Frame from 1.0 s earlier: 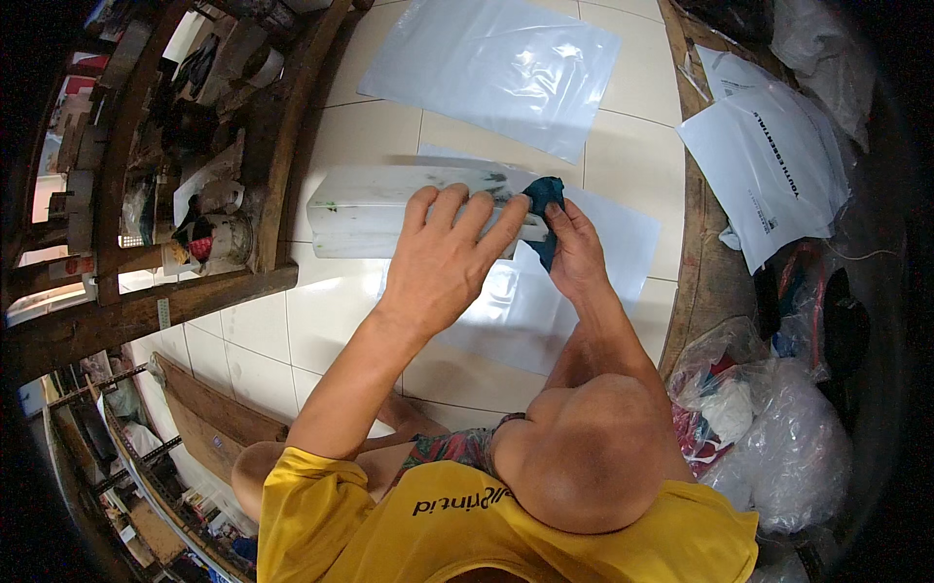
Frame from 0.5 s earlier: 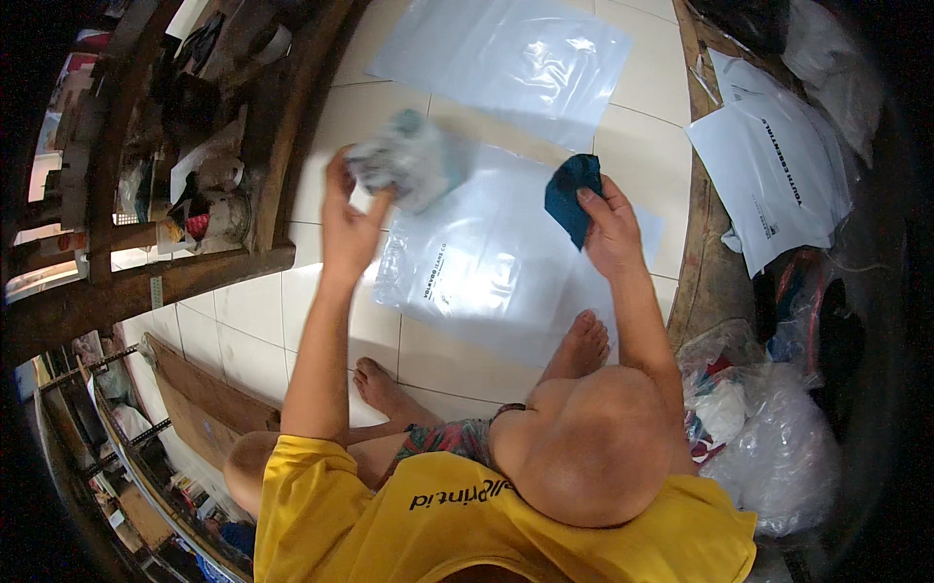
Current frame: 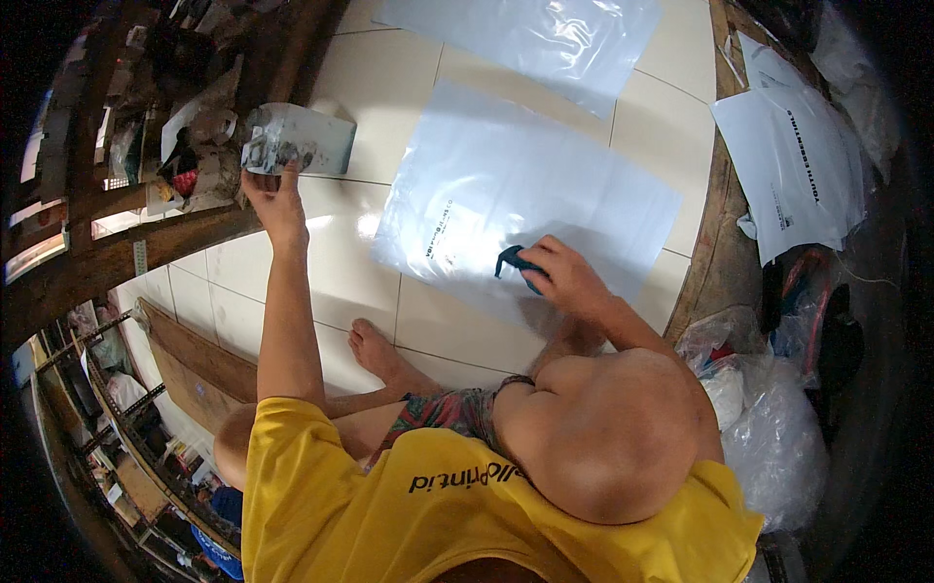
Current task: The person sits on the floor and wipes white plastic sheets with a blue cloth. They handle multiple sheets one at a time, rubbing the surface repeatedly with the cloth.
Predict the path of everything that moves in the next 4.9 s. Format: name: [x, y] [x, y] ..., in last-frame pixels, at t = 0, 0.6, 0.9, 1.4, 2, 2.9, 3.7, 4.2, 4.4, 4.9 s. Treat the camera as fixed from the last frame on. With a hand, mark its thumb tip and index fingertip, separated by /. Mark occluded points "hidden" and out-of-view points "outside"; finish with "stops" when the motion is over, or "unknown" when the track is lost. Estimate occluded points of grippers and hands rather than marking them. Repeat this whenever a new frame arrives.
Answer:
dark blue cloth: [521, 265] [492, 261] [546, 133] [490, 228] [517, 234] [519, 158] [426, 267] [421, 284] [427, 209] [433, 208]
left hand: [292, 163]/[253, 160] [481, 308]/[429, 264] [483, 308]/[428, 263] unknown
right hand: [528, 275]/[523, 257] [511, 274]/[498, 259] [556, 144]/[553, 139] [503, 232]/[501, 227] [525, 238]/[531, 226] [527, 172]/[521, 161] [445, 271]/[439, 268] [440, 283]/[433, 279] [444, 222]/[439, 217] [449, 222]/[444, 217]

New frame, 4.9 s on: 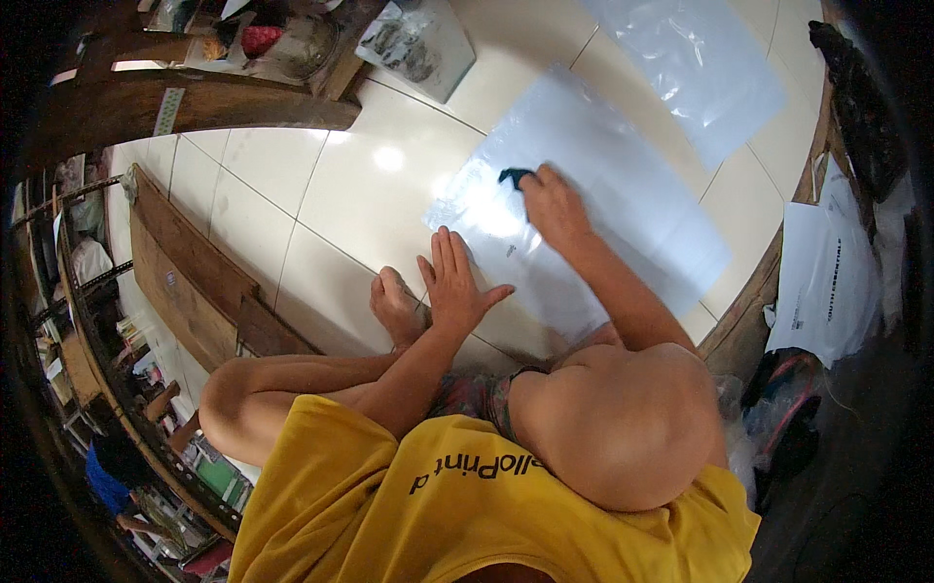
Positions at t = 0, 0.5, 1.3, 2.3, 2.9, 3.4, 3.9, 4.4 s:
dark blue cloth: [517, 178] [535, 161] [508, 233] [524, 162] [557, 139] [512, 177] [495, 197] [492, 193]
right hand: [528, 198]/[525, 191] [545, 184]/[547, 179] [525, 252]/[522, 243] [532, 183]/[532, 180] [566, 156]/[566, 149] [533, 186]/[529, 165] [511, 213]/[510, 206] [506, 203]/[506, 199]

